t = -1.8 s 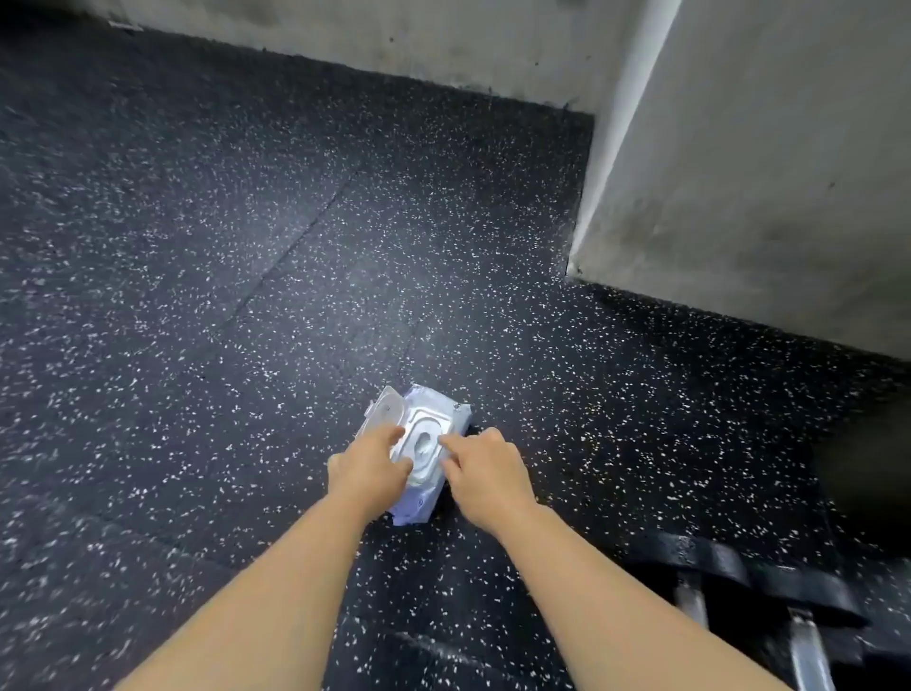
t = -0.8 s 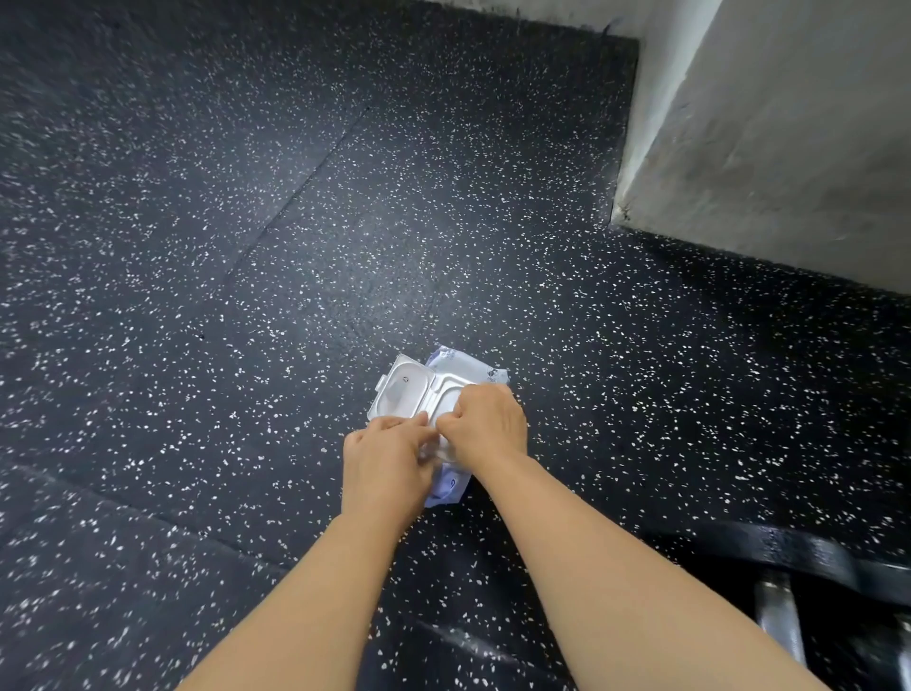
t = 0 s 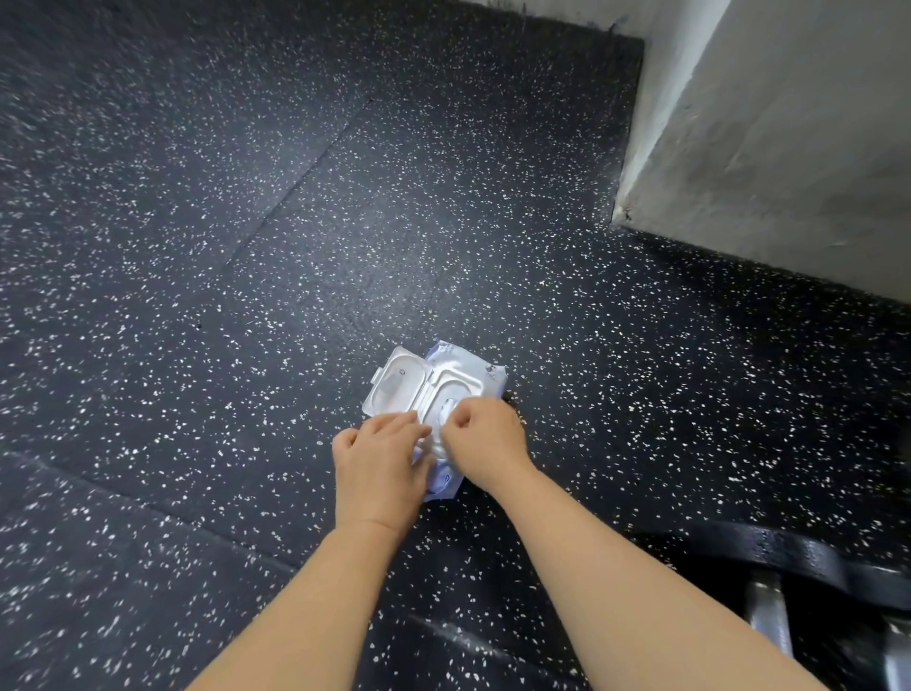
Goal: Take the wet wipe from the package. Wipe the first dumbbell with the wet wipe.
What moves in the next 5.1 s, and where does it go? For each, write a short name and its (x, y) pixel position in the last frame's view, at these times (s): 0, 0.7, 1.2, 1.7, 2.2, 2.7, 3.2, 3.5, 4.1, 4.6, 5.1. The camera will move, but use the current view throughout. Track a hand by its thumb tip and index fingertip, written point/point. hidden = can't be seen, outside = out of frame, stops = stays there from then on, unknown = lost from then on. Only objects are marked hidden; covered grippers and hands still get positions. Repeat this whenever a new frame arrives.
white wet wipe: hidden hidden hidden (451, 412) (504, 379) outside hidden hidden hidden hidden hidden
left hand: (433, 445)/(435, 427) (426, 436)/(432, 431) (423, 438)/(430, 432) (421, 439)/(430, 428) (448, 445)/(437, 437) (788, 398)/(783, 418) unknown
right hand: (455, 430)/(462, 440) (439, 440)/(460, 455) (456, 424)/(460, 439) (442, 429)/(444, 385) (532, 359)/(563, 394) outside unknown

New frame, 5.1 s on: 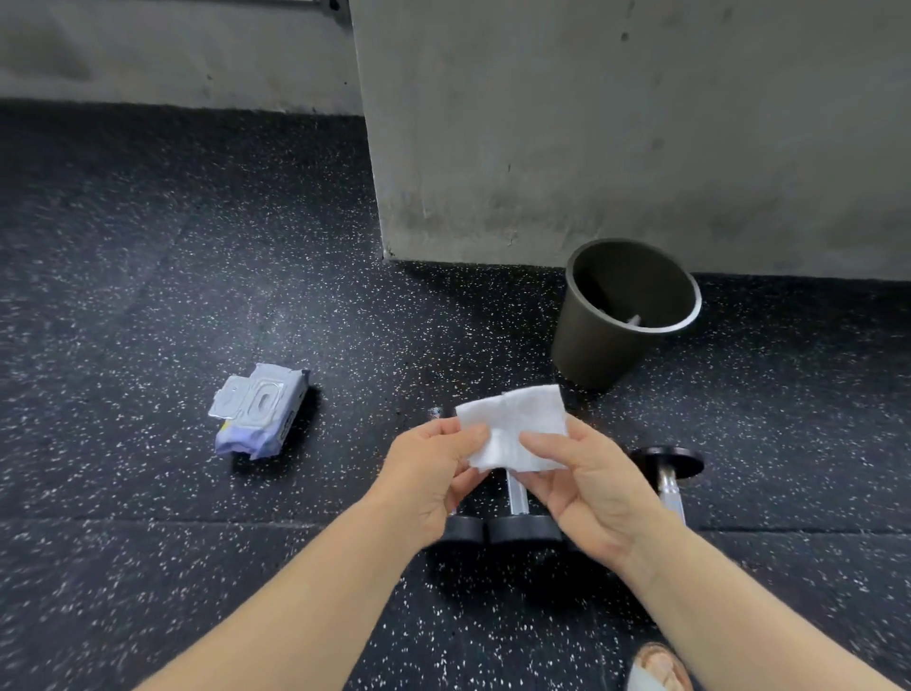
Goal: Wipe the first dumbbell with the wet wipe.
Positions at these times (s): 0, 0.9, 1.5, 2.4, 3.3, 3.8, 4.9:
white wet wipe: (512, 427) (513, 453) (445, 452) (430, 479) (429, 449) (437, 450) (408, 477)
black dumbbell with chrome handle: (455, 524) (455, 524) (455, 524) (455, 524) (455, 524) (455, 524) (374, 444)
left hand: (489, 434)/(485, 426) (432, 473)/(432, 463) (417, 495)/(421, 480) (417, 514)/(432, 499) (427, 516)/(431, 506) (410, 511)/(418, 479) (385, 492)/(406, 469)
right hand: (520, 439)/(506, 409) (527, 462)/(518, 440) (452, 459)/(440, 461) (441, 478)/(426, 480) (448, 468)/(435, 461) (444, 445)/(430, 443) (415, 483)/(401, 476)

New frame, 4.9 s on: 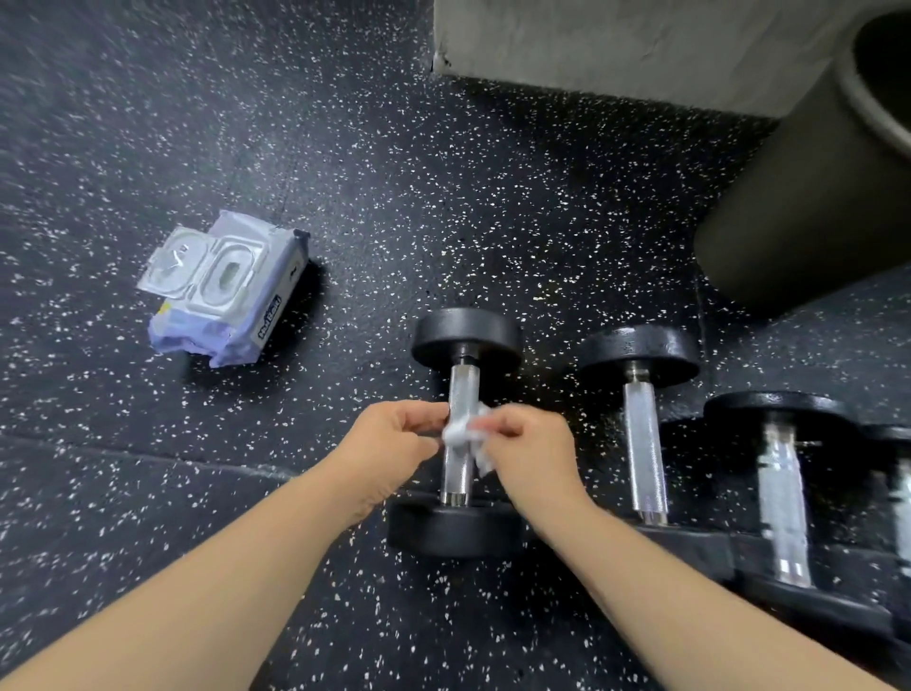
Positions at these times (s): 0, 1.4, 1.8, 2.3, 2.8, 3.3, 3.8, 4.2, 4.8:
white wet wipe: (470, 435) (418, 380) (398, 395) (396, 389) (379, 413) (326, 460) (355, 474) (483, 411) (502, 388)
black dumbbell with chrome handle: (460, 433) (398, 427) (375, 427) (375, 425) (370, 425) (369, 414) (398, 421) (431, 430) (431, 435)
left hand: (426, 451)/(465, 417) (366, 444)/(408, 409) (333, 441)/(378, 414) (320, 432)/(342, 396) (316, 429)/(339, 401) (301, 428)/(315, 407) (328, 414)/(355, 393) (449, 418)/(436, 409) (459, 402)/(432, 393)
right hand: (479, 442)/(461, 434) (419, 400)/(409, 390) (394, 377)/(384, 368) (395, 374)/(380, 371) (389, 409)/(361, 415) (378, 478)/(357, 501) (394, 476)/(363, 476) (491, 418)/(485, 393) (520, 370)/(501, 374)

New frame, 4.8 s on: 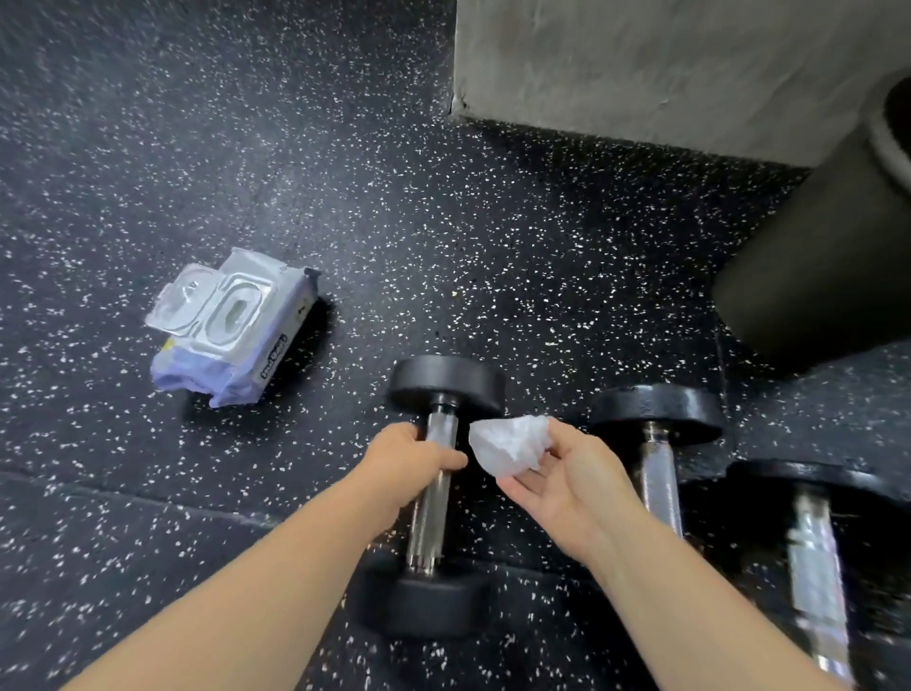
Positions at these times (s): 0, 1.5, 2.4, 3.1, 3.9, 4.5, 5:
white wet wipe: (510, 443) (494, 404) (509, 429) (488, 432) (444, 418) (423, 416) (483, 402)
black dumbbell with chrome handle: (433, 487) (427, 484) (441, 481) (402, 482) (394, 467) (383, 469) (384, 475)
left hand: (464, 455)/(436, 441) (454, 447)/(447, 448) (468, 437)/(452, 426) (447, 449)/(422, 460) (416, 427)/(414, 427) (405, 434)/(403, 443) (420, 431)/(396, 456)
right hand: (530, 425)/(509, 427) (479, 395)/(461, 375) (499, 415)/(483, 390) (485, 388)/(463, 379) (454, 432)/(443, 400) (428, 429)/(418, 417) (451, 404)/(441, 394)

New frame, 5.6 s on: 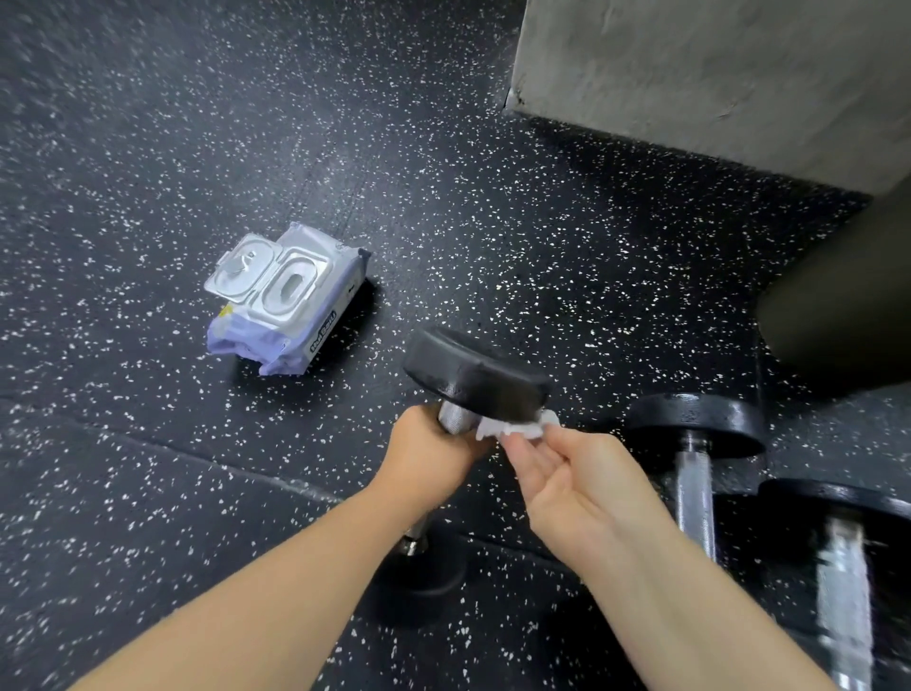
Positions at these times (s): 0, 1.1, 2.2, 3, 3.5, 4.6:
white wet wipe: (512, 426) (550, 408) (548, 391) hidden hidden (566, 402)
black dumbbell with chrome handle: (437, 470) (434, 459) (455, 475) (461, 475) (452, 492) (454, 480)
left hand: (483, 437)/(475, 444) (485, 433)/(456, 441) (507, 447)/(481, 450) (509, 472)/(486, 453) (507, 476)/(496, 466) (497, 457)/(483, 464)
right hand: (527, 423)/(515, 411) (520, 407)/(507, 387) (526, 403)/(513, 379) (522, 412)/(520, 391) (518, 408)/(494, 384) (557, 407)/(551, 398)

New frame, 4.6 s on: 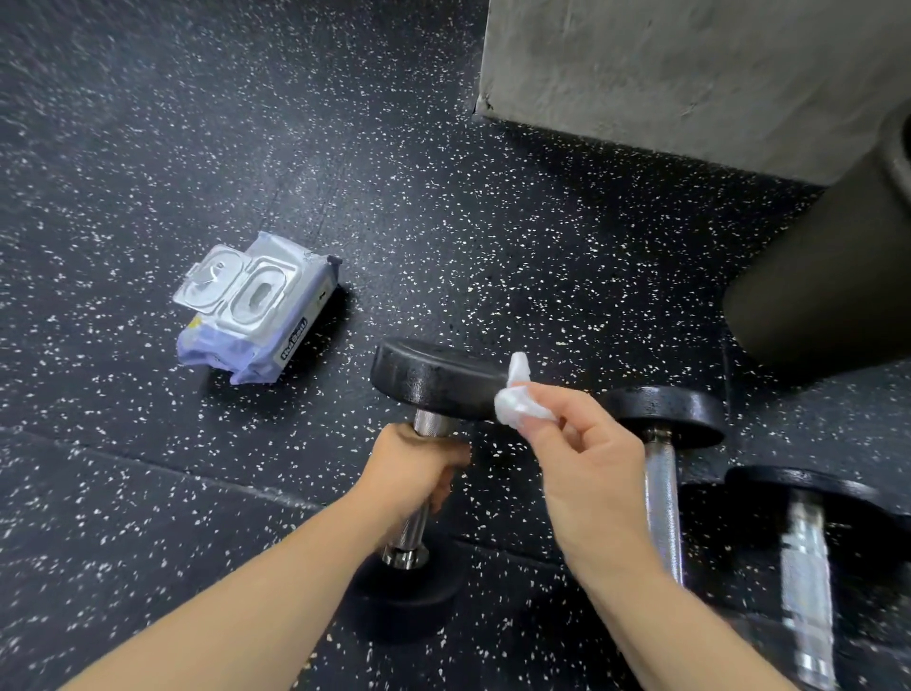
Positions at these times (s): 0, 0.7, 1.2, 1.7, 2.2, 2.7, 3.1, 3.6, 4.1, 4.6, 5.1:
white wet wipe: (518, 399) (503, 387) (510, 398) (519, 447) (548, 485) (526, 401) (518, 411) (497, 476) (491, 468) (505, 392) (596, 471)
black dumbbell with chrome handle: (420, 482) (414, 485) (430, 484) (438, 495) (453, 502) (470, 528) (469, 526) (469, 531) (467, 529) (460, 522) (447, 509)
left hand: (465, 457)/(447, 464) (463, 452)/(448, 468) (482, 454)/(466, 463) (485, 473)/(455, 476) (493, 501)/(473, 489) (517, 558)/(483, 527) (513, 556)/(480, 523) (523, 548)/(515, 531) (527, 555)/(517, 530) (518, 542)/(477, 517) (491, 519)/(456, 498)
right hand: (512, 405)/(502, 396) (492, 389)/(486, 386) (530, 376)/(517, 385) (524, 423)/(503, 401) (548, 444)/(544, 436) (518, 380)/(501, 389) (535, 411)/(539, 430) (521, 463)/(484, 468) (503, 459)/(480, 467) (505, 387)/(546, 400) (573, 448)/(556, 467)

